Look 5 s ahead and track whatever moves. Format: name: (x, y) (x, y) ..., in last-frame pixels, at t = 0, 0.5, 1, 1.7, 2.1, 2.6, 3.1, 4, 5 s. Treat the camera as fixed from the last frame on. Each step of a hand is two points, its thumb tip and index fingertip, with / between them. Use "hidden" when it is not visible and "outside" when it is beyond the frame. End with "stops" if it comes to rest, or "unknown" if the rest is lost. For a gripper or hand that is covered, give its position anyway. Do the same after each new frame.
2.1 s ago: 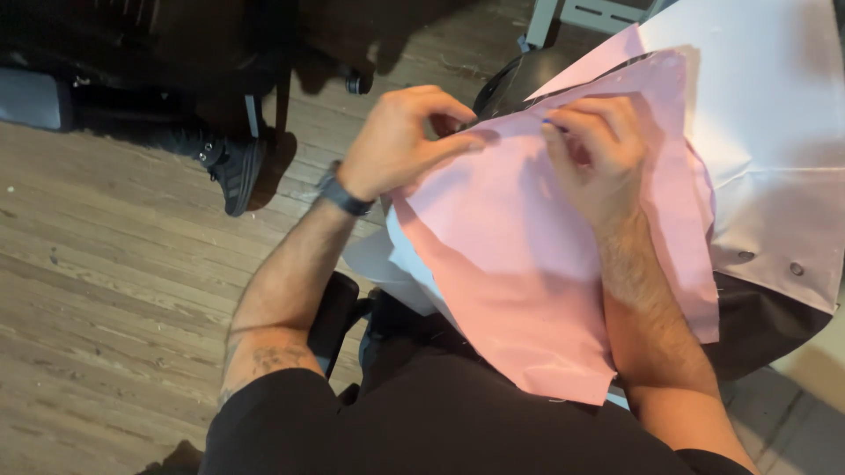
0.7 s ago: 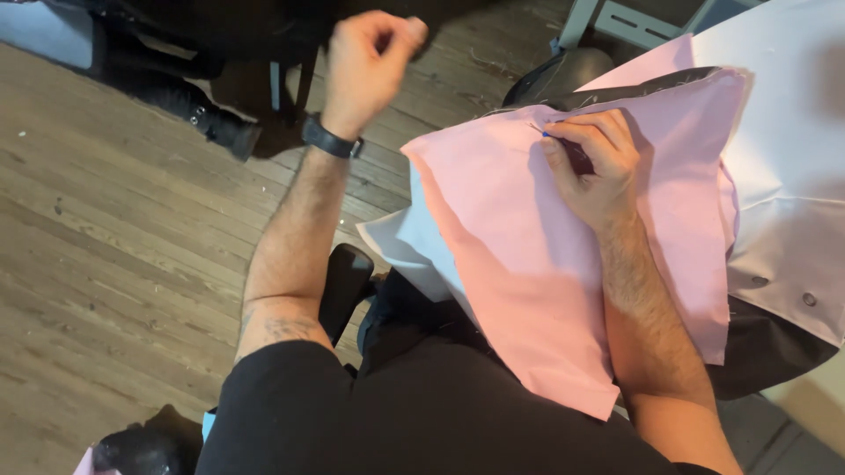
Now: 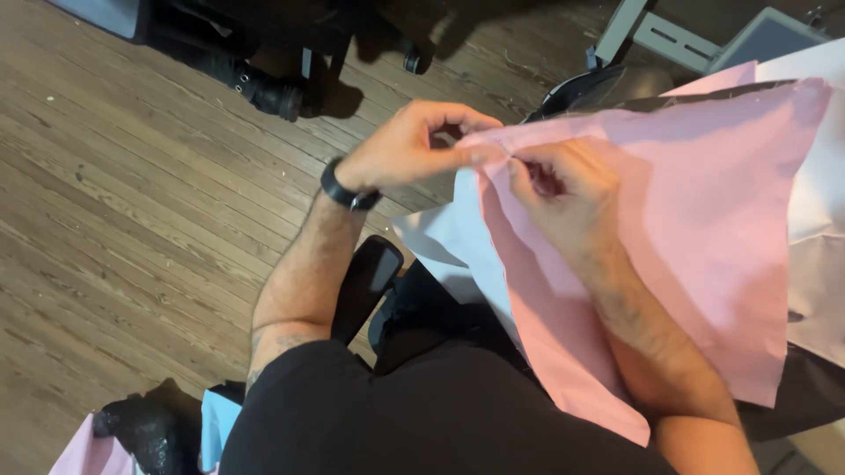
pink fabric panel with black strip: (634, 237) (632, 234) (637, 239) (634, 237) (630, 236) (624, 240) (630, 242) (609, 235) (617, 245)
blue-handled seam ripper: (523, 161) (515, 170) (515, 164) (520, 156) (513, 154) (481, 163) (486, 158) (613, 119) (699, 169)
left hand: (481, 153)/(499, 137) (481, 161)/(490, 131) (490, 163)/(496, 143) (436, 140)/(447, 136) (447, 133)/(448, 152) (451, 139)/(441, 137) (445, 123)/(446, 122) (513, 121)/(503, 114) (529, 186)/(505, 176)
right hand: (518, 168)/(526, 158) (513, 176)/(522, 169) (515, 168)/(525, 161) (523, 161)/(531, 154) (515, 153)/(520, 152) (482, 167)/(486, 154) (495, 160)/(501, 153) (617, 123)/(626, 124) (664, 200)/(667, 180)

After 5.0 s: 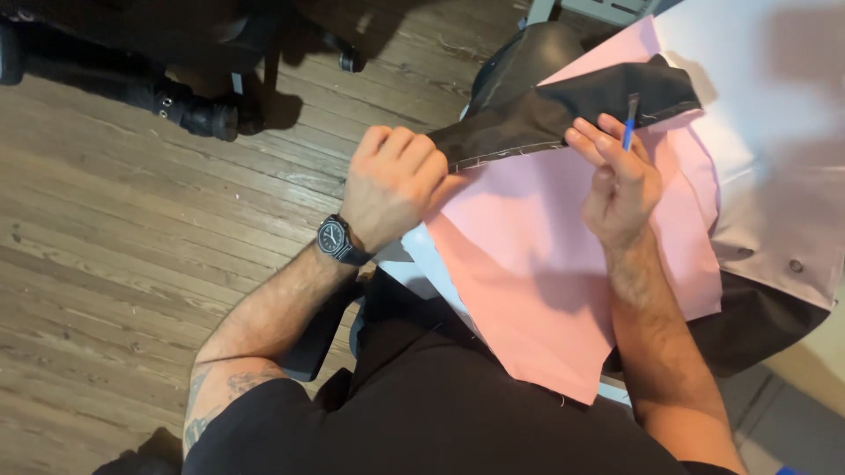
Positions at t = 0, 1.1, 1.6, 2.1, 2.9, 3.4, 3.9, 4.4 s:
pink fabric panel with black strip: (561, 224) (566, 235) (562, 233) (562, 235) (553, 234) (558, 231) (560, 234) (557, 242)
blue-handled seam ripper: (629, 129) (536, 167) (525, 182) (527, 181) (563, 157) stops
left hand: (462, 180)/(434, 175) (480, 192)/(496, 165) (478, 188)/(494, 165) (479, 190)/(495, 168) (488, 147)/(468, 93) (445, 108)/(444, 95) (494, 151)/(486, 148) (463, 187)/(463, 167)
right hand: (599, 168)/(600, 146) (542, 204)/(548, 167) (525, 224)/(528, 189) (523, 221)/(526, 189) (582, 198)/(577, 161) (587, 199)/(583, 167) (581, 197)/(578, 166) (581, 196)/(577, 164)

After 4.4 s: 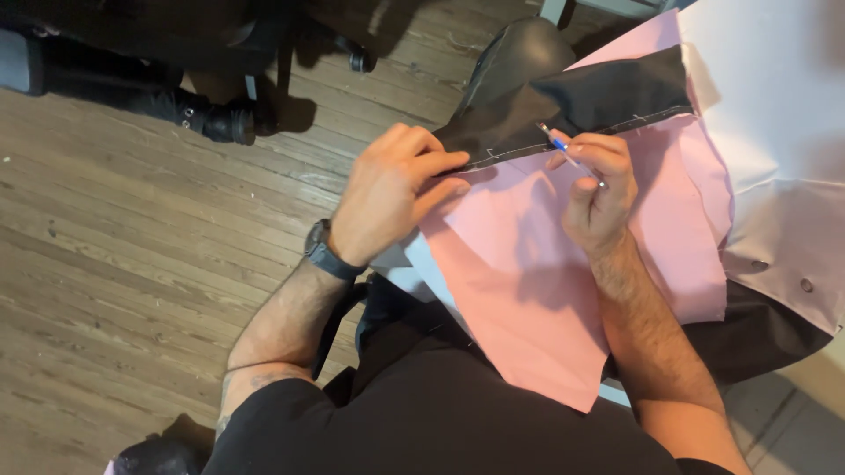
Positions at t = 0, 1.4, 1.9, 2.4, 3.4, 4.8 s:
pink fabric panel with black strip: (554, 231) (568, 185) (572, 186) (573, 193) (577, 249) hidden
blue-handled seam ripper: (561, 145) (472, 177) (466, 174) (545, 116) (770, 84) hidden
left hand: (457, 177)/(455, 156) (417, 184)/(417, 179) (417, 182)/(416, 176) (418, 182)/(418, 168) (687, 100)/(679, 92) unknown
right hand: (579, 182)/(576, 148) (469, 187)/(479, 171) (463, 183)/(471, 176) (533, 146)/(529, 131) (733, 89)/(770, 62) outside

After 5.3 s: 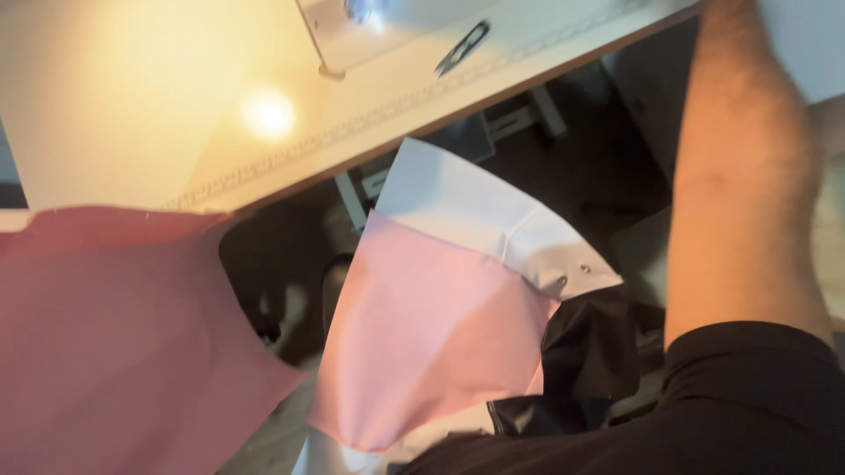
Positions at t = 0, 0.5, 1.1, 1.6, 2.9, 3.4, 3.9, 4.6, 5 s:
pink fabric panel with black strip: hidden hidden (221, 157) (364, 202) stops
pink, white and black patchwork panel: (449, 317) (449, 317) (436, 336) (487, 357) (355, 360) (312, 445) (388, 251) (150, 204) (190, 200)

